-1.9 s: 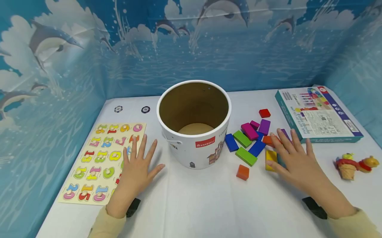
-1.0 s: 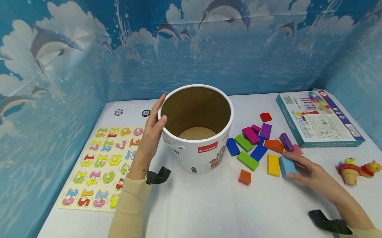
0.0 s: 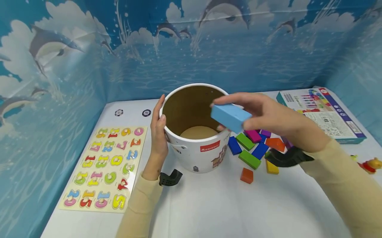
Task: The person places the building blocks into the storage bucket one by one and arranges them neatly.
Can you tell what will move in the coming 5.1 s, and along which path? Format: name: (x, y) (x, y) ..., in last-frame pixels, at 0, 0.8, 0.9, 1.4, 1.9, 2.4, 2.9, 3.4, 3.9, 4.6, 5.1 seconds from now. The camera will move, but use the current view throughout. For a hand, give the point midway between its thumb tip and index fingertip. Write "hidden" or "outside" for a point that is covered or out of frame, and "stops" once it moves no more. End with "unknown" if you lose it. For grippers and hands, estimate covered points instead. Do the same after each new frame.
light blue rectangular block: (230, 117) (194, 135) (195, 137) (186, 132) stops
yellow rectangular block: (272, 167) (272, 167) (272, 167) (272, 167) (272, 167) (270, 162) (236, 110) (192, 105) (194, 126) (206, 133) (206, 133)
right hand: (234, 113) (197, 140) (198, 142) (226, 101) (275, 157) (272, 161) (242, 109) (194, 103) (196, 123) (259, 152) (242, 178)

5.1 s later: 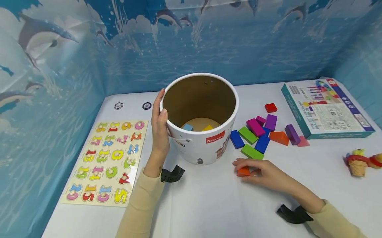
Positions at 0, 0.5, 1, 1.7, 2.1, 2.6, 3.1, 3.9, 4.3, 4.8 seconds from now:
orange triangular block: (244, 171) (246, 164) (226, 167) (227, 168) (224, 118) (189, 114) hidden hidden hidden hidden
right hand: (244, 174) (247, 162) (245, 162) (230, 170) (229, 117) (191, 113) (192, 96) (256, 150) (250, 160) (269, 140)

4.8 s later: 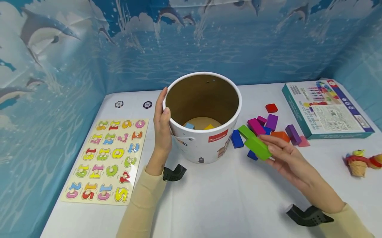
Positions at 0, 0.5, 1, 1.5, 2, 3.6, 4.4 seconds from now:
green rectangular block: (258, 148) (209, 91) (199, 120) hidden hidden hidden hidden
dark blue rectangular block: (252, 155) (252, 155) (252, 155) (252, 155) (252, 155) (197, 109) hidden
right hand: (271, 140) (222, 82) (198, 111) (242, 86) (268, 144) (198, 104) unknown

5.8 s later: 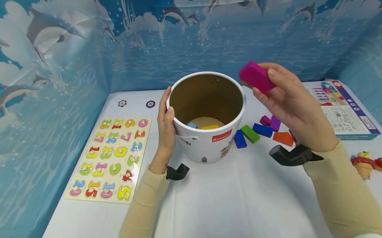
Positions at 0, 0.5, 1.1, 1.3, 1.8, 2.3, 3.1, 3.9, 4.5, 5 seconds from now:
long magenta block: (257, 77) (192, 112) hidden hidden hidden hidden hidden hidden hidden hidden
small magenta cube: (265, 121) (265, 121) (265, 121) (265, 121) (265, 121) (264, 120) (273, 89) (194, 108) hidden hidden
right hand: (270, 73) (198, 111) (197, 112) (217, 92) (280, 117) (270, 123) (278, 88) (199, 105) (260, 79) (307, 130)

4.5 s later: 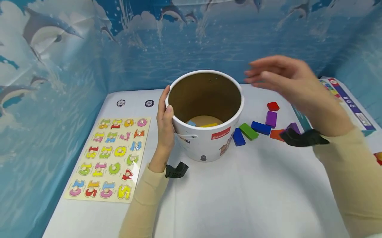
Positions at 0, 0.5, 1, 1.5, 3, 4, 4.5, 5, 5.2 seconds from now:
purple rectangular block: (294, 128) (294, 131) (287, 128) (285, 119) hidden hidden hidden hidden hidden
orange trapezoid block: (276, 135) (276, 135) (276, 135) (276, 135) hidden (267, 139) (260, 115) (200, 81) (190, 90)
right hand: (258, 77) (304, 127) (294, 129) (294, 119) (218, 85) (273, 138) (266, 114) (208, 78) (198, 87)

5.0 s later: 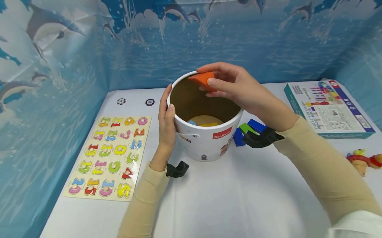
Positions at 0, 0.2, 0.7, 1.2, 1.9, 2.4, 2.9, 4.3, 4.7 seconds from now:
orange trapezoid block: (202, 80) (191, 89) (197, 111) hidden hidden hidden hidden hidden hidden
green rectangular block: (247, 129) (247, 129) (247, 129) (247, 129) (248, 132) (251, 131) (259, 116) (205, 118) hidden
right hand: (211, 77) (200, 86) (200, 108) (220, 75) (256, 127) (253, 130) (274, 114) (203, 106) (236, 72)

